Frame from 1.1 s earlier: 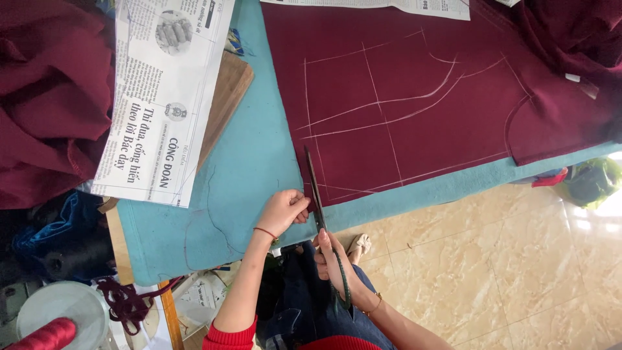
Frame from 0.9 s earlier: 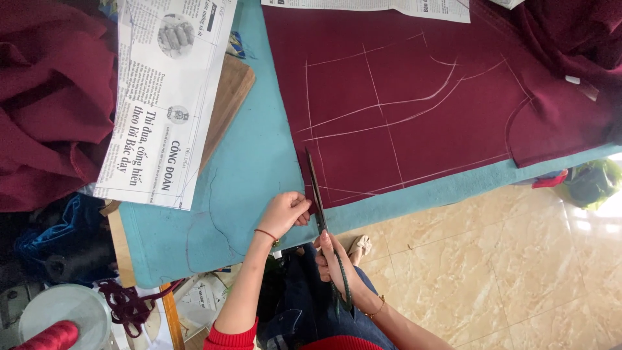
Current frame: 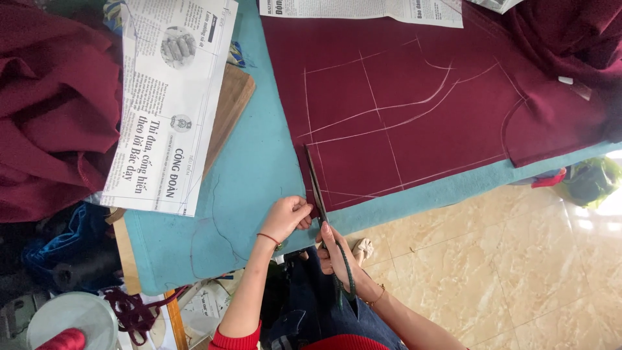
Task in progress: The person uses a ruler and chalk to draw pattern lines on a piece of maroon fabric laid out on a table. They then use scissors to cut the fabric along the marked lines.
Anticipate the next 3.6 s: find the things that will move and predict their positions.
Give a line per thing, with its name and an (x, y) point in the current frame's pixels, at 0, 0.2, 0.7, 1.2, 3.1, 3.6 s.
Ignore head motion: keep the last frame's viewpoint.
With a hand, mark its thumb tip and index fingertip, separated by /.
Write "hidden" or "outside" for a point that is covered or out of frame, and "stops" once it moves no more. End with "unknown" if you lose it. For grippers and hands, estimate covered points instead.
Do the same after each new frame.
large black tailor's scissors: (325, 220) (324, 218) (326, 218) (406, 235) (608, 56) (602, 14)
left hand: (313, 206)/(311, 216) (313, 205)/(311, 216) (313, 204)/(312, 212) (308, 201)/(304, 197) (535, 85)/(515, 69) (535, 81)/(517, 57)
right hand: (325, 223)/(321, 244) (325, 219)/(318, 240) (326, 217)/(321, 237) (418, 240)/(400, 255) outside/(592, 58) (614, 10)/outside

